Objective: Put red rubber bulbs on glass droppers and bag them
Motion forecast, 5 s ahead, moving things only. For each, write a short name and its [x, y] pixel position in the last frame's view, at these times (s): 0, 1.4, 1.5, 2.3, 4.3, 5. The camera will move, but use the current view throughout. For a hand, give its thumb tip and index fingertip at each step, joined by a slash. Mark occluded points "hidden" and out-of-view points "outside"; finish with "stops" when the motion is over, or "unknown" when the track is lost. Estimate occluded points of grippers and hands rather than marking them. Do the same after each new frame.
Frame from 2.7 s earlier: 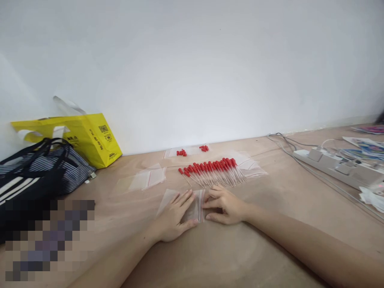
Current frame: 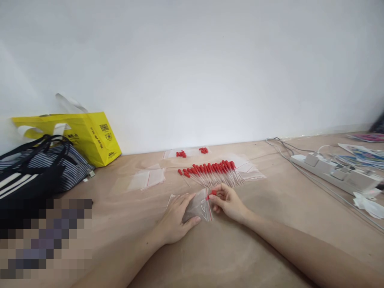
glass dropper with red bulb: [205, 201] [199, 215] stops
glass dropper with red bulb: hidden hidden hidden [219, 196] [198, 212] [198, 212]
glass dropper with red bulb: hidden hidden hidden hidden [224, 183] [207, 201]
left hand: [198, 218]/[196, 195] [182, 228]/[186, 205] [182, 227]/[186, 205] [183, 224]/[186, 203] [177, 221]/[184, 204] [179, 226]/[186, 205]
right hand: [210, 195]/[214, 193] [206, 163]/[208, 165] [208, 161]/[210, 163] [224, 185]/[224, 190] [228, 175]/[235, 163] [215, 191]/[218, 190]

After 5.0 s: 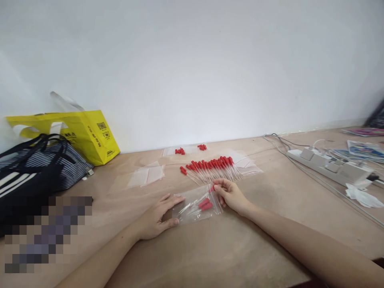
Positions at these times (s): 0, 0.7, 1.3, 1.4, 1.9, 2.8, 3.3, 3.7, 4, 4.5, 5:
glass dropper with red bulb: [206, 195] [196, 202] stops
glass dropper with red bulb: hidden hidden [206, 169] [208, 167] [224, 182] [200, 194] [196, 196] stops
glass dropper with red bulb: hidden hidden hidden hidden hidden hidden hidden [233, 163] [232, 164] [226, 180] [214, 192]
left hand: [179, 220]/[185, 200] [179, 220]/[185, 200] [178, 221]/[184, 200] [178, 221]/[184, 200] [178, 220]/[183, 199] [178, 219]/[183, 198] [178, 218]/[183, 199] [177, 217]/[178, 208] [177, 218]/[173, 212] [177, 217]/[183, 201] [178, 218]/[183, 201]
right hand: [213, 186]/[216, 185] [212, 188]/[210, 190] [202, 158]/[204, 160] [205, 155]/[207, 160] [231, 166]/[232, 173] [204, 190]/[208, 191] [209, 187]/[210, 192] [224, 157]/[227, 158] [224, 156]/[226, 160] [233, 162]/[234, 164] [219, 180]/[223, 181]

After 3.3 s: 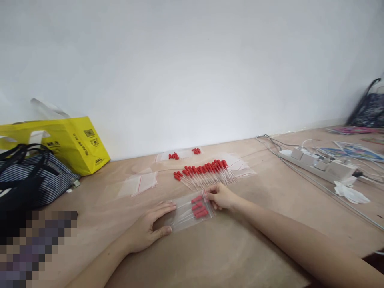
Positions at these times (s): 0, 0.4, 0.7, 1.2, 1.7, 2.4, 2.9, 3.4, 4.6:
clear zip bag: [190, 211] [191, 211] [191, 211] [191, 211] [191, 211] [191, 211] [189, 210] [188, 209] [177, 202]
glass dropper with red bulb: hidden [228, 166] [226, 168] [221, 184] [208, 198] [196, 210] [191, 210] hidden hidden
left hand: [171, 229]/[177, 208] [170, 228]/[171, 218] [170, 229]/[166, 223] [171, 228]/[177, 210] [171, 229]/[177, 210] [173, 229]/[178, 209] [170, 228]/[178, 210] [168, 227]/[177, 210] [176, 222]/[172, 210]
right hand: [204, 193]/[204, 198] [218, 161]/[222, 161] [218, 160]/[221, 164] [227, 166]/[228, 168] [213, 185]/[217, 186] [204, 206]/[206, 207] [205, 199]/[204, 197] [206, 200]/[200, 198] [191, 208]/[189, 201]

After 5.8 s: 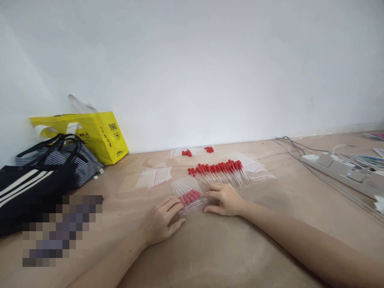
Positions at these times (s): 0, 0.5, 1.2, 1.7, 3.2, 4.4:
clear zip bag: [187, 193] [187, 191] [187, 192] [186, 191] [179, 176] [174, 177]
left hand: [182, 215]/[184, 211] [178, 208]/[181, 209] [178, 208]/[181, 209] [184, 205]/[188, 206] [179, 185]/[185, 181] [160, 180]/[159, 183]
right hand: [205, 209]/[201, 197] [203, 197]/[203, 197] [200, 201]/[203, 202] [197, 201]/[198, 201] [205, 204]/[202, 203] [214, 196]/[214, 197]

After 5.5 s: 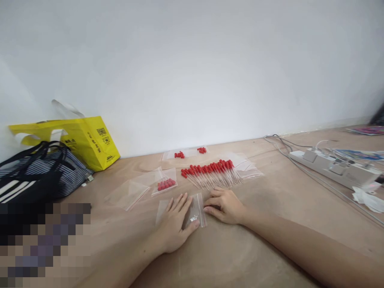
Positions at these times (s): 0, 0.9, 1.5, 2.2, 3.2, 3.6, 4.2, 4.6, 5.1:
clear zip bag: [182, 212] [182, 211] [188, 208] [187, 205] [189, 205] [191, 205] [191, 205] [193, 204] [196, 212]
glass dropper with red bulb: hidden hidden hidden hidden [206, 168] [218, 184] [220, 182] [202, 196] [200, 211]
left hand: [197, 223]/[193, 198] [193, 210]/[197, 195] [188, 218]/[192, 194] [179, 216]/[181, 196] [181, 215]/[183, 199] [183, 215]/[184, 199] [183, 215]/[185, 198] [185, 218]/[187, 199] [184, 226]/[190, 202]
right hand: [205, 211]/[204, 208] [206, 230]/[201, 213] [206, 227]/[203, 214] [206, 227]/[194, 208] [202, 157]/[204, 160] [224, 167]/[227, 174] [230, 169]/[231, 174] [210, 185]/[212, 189] [208, 207]/[206, 207]

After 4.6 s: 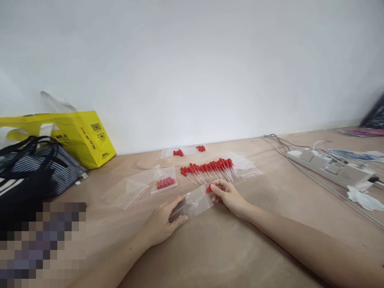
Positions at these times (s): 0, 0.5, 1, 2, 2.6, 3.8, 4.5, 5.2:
clear zip bag: [193, 203] [196, 211] stops
glass dropper with red bulb: [203, 195] [201, 210] [197, 213] stops
glass dropper with red bulb: hidden hidden hidden [225, 185] [206, 203] [195, 208] stops
glass dropper with red bulb: hidden hidden hidden hidden hidden [218, 169] [225, 188] [203, 214]
left hand: [185, 217]/[187, 197] [185, 225]/[190, 201] [184, 228]/[189, 206] [182, 230]/[188, 210] [182, 230]/[188, 208] [181, 233]/[187, 208] [182, 231]/[188, 208] [183, 230]/[188, 208]
right hand: [211, 184]/[213, 188] [209, 205]/[207, 206] [214, 172]/[213, 174] [229, 169]/[231, 172] [215, 199]/[217, 197] [212, 160]/[214, 161] [229, 172]/[231, 179] [212, 212]/[211, 210]

